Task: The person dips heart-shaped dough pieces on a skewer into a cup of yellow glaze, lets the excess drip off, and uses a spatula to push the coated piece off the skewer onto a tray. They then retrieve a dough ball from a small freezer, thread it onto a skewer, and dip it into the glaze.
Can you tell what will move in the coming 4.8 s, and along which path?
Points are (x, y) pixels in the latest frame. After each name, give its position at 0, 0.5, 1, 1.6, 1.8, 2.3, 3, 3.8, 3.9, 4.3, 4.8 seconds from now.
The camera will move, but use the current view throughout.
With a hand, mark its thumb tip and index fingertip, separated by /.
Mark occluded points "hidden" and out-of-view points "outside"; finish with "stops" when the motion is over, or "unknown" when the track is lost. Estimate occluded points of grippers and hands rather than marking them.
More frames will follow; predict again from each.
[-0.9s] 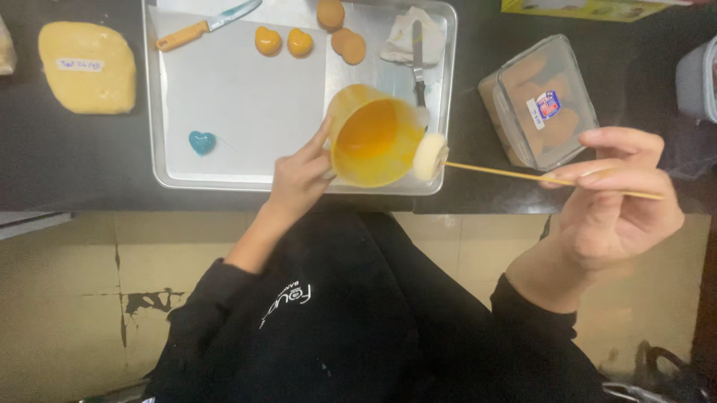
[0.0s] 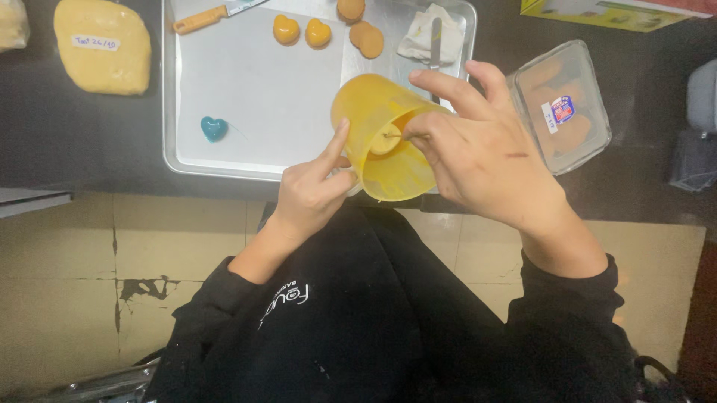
plastic cup of yellow glaze: (387, 140) (388, 138) (394, 135) (410, 133) (412, 130) (414, 125) (411, 111) (405, 114) stops
heart-shaped piece on a wooden skewer: (384, 139) (382, 137) (381, 136) (439, 128) (462, 124) (451, 113) (464, 85) (413, 99) (412, 104) (407, 108) (403, 109)
left hand: (346, 175)/(341, 178) (350, 175)/(341, 180) (347, 174)/(336, 181) (371, 171)/(354, 169) (376, 171)/(359, 167) (387, 166)/(382, 147) (387, 147)/(370, 141) (384, 140)/(372, 128) (382, 140)/(370, 128) stops
right hand: (418, 136)/(415, 132) (411, 143)/(410, 136) (456, 149)/(453, 139) (538, 141)/(531, 136) (553, 144)/(547, 135) (603, 152)/(590, 140) (658, 139)/(650, 121) (478, 133)/(474, 127) (477, 133)/(472, 128) (471, 136)/(466, 129) (469, 138)/(463, 131)

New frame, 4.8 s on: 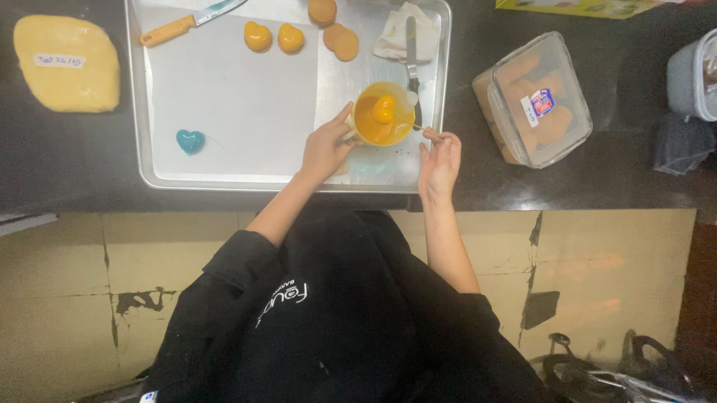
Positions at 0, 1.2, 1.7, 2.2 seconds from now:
left hand: (360, 140)/(350, 132) (290, 12)/(307, 24) outside outside
right hand: (451, 135)/(445, 128) (455, 137)/(451, 130) (445, 140)/(439, 132) (446, 113)/(436, 103)

